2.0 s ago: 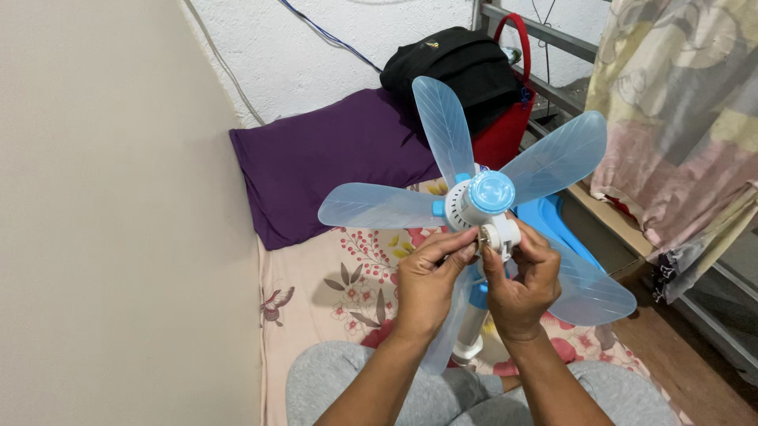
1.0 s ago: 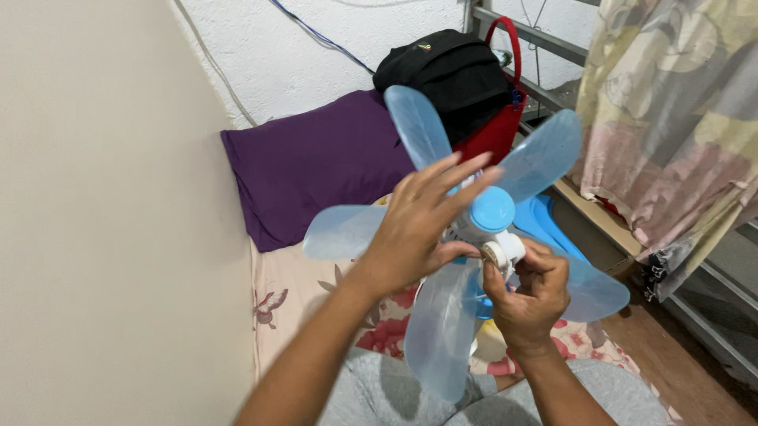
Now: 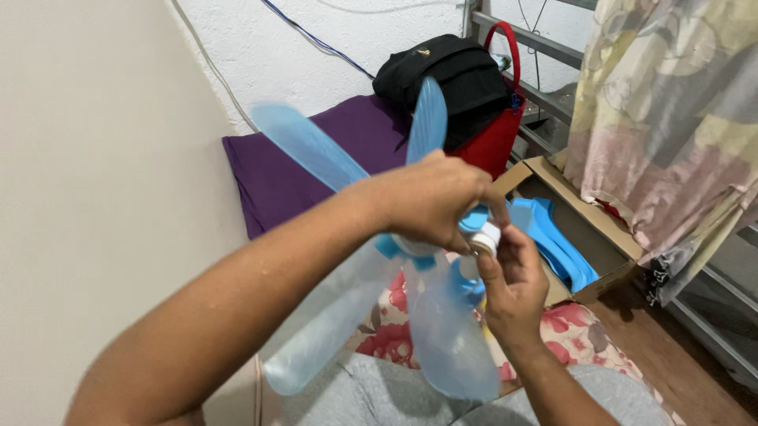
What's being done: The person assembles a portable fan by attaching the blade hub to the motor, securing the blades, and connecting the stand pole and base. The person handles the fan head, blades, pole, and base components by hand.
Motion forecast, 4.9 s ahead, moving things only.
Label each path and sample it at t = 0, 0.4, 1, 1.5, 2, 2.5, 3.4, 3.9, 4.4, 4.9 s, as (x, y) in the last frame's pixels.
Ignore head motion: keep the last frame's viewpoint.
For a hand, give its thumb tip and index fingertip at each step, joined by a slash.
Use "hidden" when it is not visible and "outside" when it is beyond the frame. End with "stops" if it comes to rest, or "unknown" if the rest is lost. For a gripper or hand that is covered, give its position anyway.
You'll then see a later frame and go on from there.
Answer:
blue and white fan with pole: (429, 234) (418, 232) (408, 235) (351, 200) (353, 229) (358, 221) (370, 215) (371, 212) (378, 212) (380, 214)
brown round washer: (481, 247) (455, 252) (465, 241) (422, 196) (403, 219) (408, 213) (421, 203) (421, 200) (429, 201) (433, 204)
small white screw cap: hidden hidden (471, 309) (471, 309) hidden hidden (452, 209) (419, 210) stops
left hand: (466, 259)/(495, 225) (444, 255)/(478, 235) (455, 255)/(468, 216) (404, 203)/(405, 164) (394, 230)/(391, 198) (396, 220)/(398, 192) (407, 210)/(407, 184) (404, 212)/(409, 184) (413, 209)/(417, 179) (418, 213)/(420, 182)
right hand: (484, 258)/(500, 227) (454, 260)/(468, 229) (471, 249)/(485, 218) (432, 206)/(437, 171) (407, 223)/(406, 195) (465, 273)/(472, 272) (462, 217)/(467, 209) (425, 220)/(430, 207) (426, 222)/(434, 208) (428, 223)/(435, 214)

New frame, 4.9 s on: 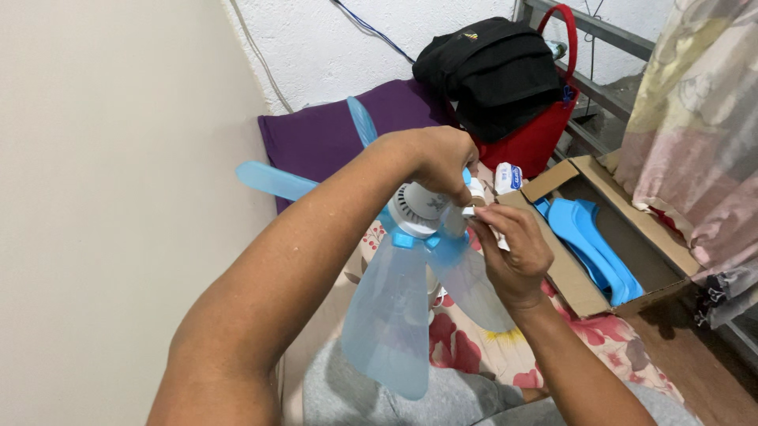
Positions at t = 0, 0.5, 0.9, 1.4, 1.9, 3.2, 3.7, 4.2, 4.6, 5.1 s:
blue and white fan with pole: (418, 208) (417, 208) (416, 210) (416, 217) (418, 219) (418, 224) (405, 223) (411, 228) (414, 217) (424, 194)
brown round washer: (477, 201) (474, 201) (473, 199) (472, 201) (473, 203) (475, 211) (457, 215) (461, 213) (467, 223) (459, 227)
small white screw cap: (469, 212) (469, 210) (475, 208) (473, 208) (474, 210) (479, 219) (460, 225) (464, 222) (469, 232) (459, 236)
left hand: (460, 210)/(464, 177) (461, 213)/(466, 173) (458, 221)/(464, 172) (461, 226)/(464, 178) (461, 224)/(465, 178) (456, 233)/(474, 178) (427, 230)/(490, 171) (450, 218)/(482, 155) (378, 254)/(392, 234) (416, 190)/(422, 153)
right hand: (471, 222)/(480, 212) (477, 220)/(480, 210) (479, 216)/(485, 209) (478, 216)/(483, 207) (475, 219)/(483, 212) (481, 222)/(487, 194) (459, 226)/(467, 187) (461, 224)/(466, 188) (469, 235)/(475, 190) (464, 237)/(476, 188)

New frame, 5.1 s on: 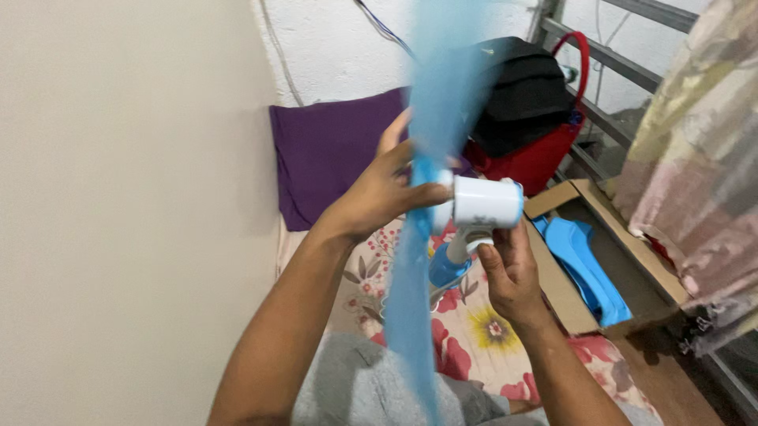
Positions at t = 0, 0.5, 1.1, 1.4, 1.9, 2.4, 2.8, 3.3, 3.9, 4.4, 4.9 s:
blue and white fan with pole: (448, 201) (462, 193) (442, 179) (444, 172) (445, 176) (445, 171) (460, 160) (457, 166) (453, 207) (436, 268) (427, 295)
brown round washer: (477, 235) (475, 237) (472, 218) hidden hidden hidden (501, 169) (520, 147) (507, 205) (497, 242) (488, 281)
small white screw cap: (480, 244) (477, 237) (474, 230) hidden hidden hidden hidden hidden hidden hidden (457, 243)
left hand: (448, 195)/(447, 161) (484, 173)/(468, 142) (436, 126)/(433, 146) (448, 113)/(440, 129) (456, 119)/(448, 134) (434, 117)/(435, 136) (383, 153)/(347, 118) (392, 160)/(379, 112) (404, 188)/(413, 171) (386, 243)/(388, 242) (434, 319)/(467, 305)
right hand: (483, 246)/(496, 199) (476, 238)/(496, 192) (468, 238)/(494, 219) (472, 236)/(493, 196) (474, 207)/(472, 188) (479, 198)/(470, 179) (511, 151)/(489, 149) (534, 129)/(516, 128) (512, 191)/(501, 200) (469, 277)/(458, 287) (459, 305)/(465, 294)

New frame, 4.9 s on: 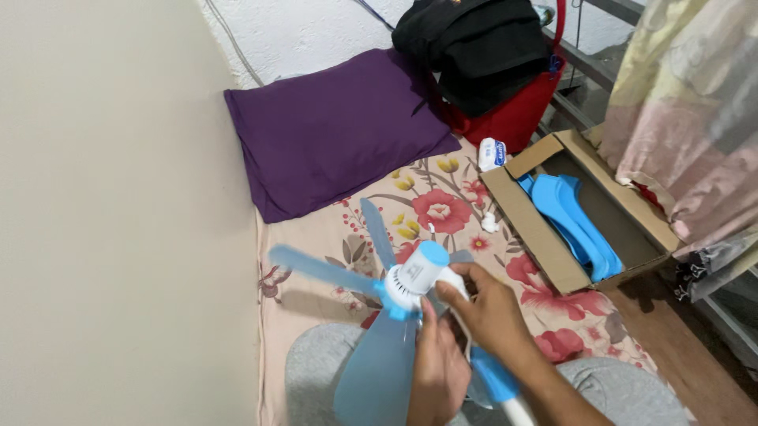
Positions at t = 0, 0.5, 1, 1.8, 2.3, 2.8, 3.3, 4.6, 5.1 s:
blue and white fan with pole: (410, 282) (414, 277) (418, 283) (432, 276) (439, 268) (453, 263) (439, 147) (426, 162) (412, 183)
brown round washer: (471, 277) (463, 318) (521, 320) (515, 310) (523, 300) (554, 296) (521, 211) (524, 334) hidden
left hand: (418, 308)/(454, 288) (417, 294)/(479, 275) (410, 301)/(489, 305) (444, 287)/(516, 287) (494, 295)/(518, 280) (506, 289)/(528, 275) (493, 178)/(505, 188) (443, 167)/(474, 182) (425, 180)/(485, 183)
right hand: (444, 291)/(451, 277) (467, 333)/(485, 316) (533, 338)/(525, 324) (526, 321)/(536, 313) (531, 311)/(544, 308) (571, 301)/(561, 300) (541, 212)/(530, 217) (522, 234)/(494, 197) (505, 229)/(490, 205)

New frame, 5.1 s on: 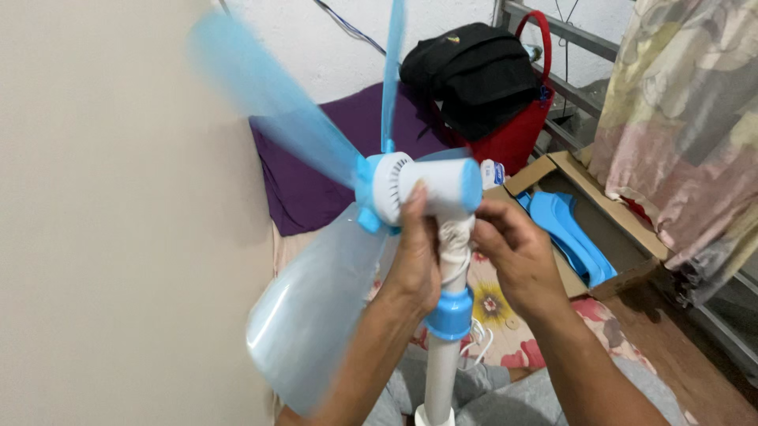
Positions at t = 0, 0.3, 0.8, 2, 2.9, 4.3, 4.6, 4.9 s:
blue and white fan with pole: (405, 189) (406, 196) (418, 207) (418, 211) (438, 187) (348, 182) (350, 194) (346, 194)
left hand: (415, 184)/(464, 186) (405, 204)/(456, 203) (446, 230)/(485, 229) (472, 237)/(479, 232) (479, 213)/(490, 204) (396, 178)/(404, 178) (395, 190)/(403, 187) (390, 194)/(401, 191)
right hand: (484, 224)/(472, 207) (471, 269)/(469, 241) (483, 265)/(490, 236) (501, 259)/(491, 227) (500, 231)/(501, 208) (490, 297)/(495, 284) (493, 327)/(502, 318) (489, 320)/(494, 325)

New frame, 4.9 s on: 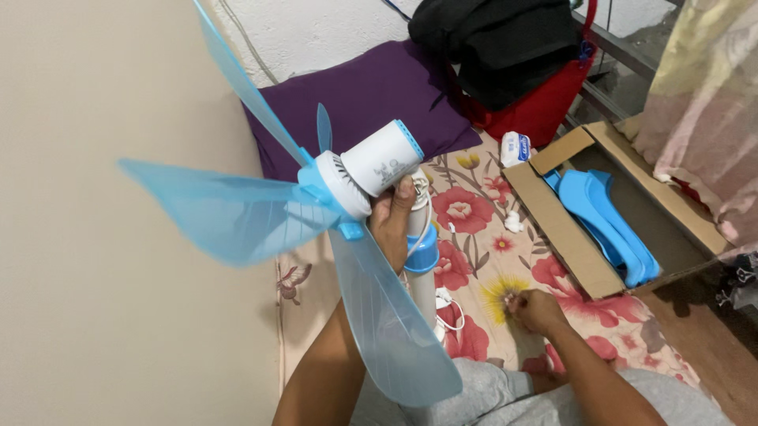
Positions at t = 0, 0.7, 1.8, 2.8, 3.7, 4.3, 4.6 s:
blue and white fan with pole: (349, 180) (338, 171) (381, 210) (369, 205) (380, 207) (390, 207) (392, 214)
small white screw cap: (451, 227) hidden (447, 238) (504, 285) hidden hidden hidden
left hand: (404, 182)/(417, 174) (386, 169)/(394, 170) (436, 212)/(447, 201) (437, 214)/(447, 202) (436, 215)/(444, 201) (449, 212)/(455, 203) (450, 221)/(458, 206)
right hand: (512, 306)/(518, 311) (454, 234)/(460, 232) (457, 243)/(460, 233) (499, 301)/(498, 295) (467, 227)/(471, 214) (464, 222)/(462, 184) (467, 224)/(464, 187)

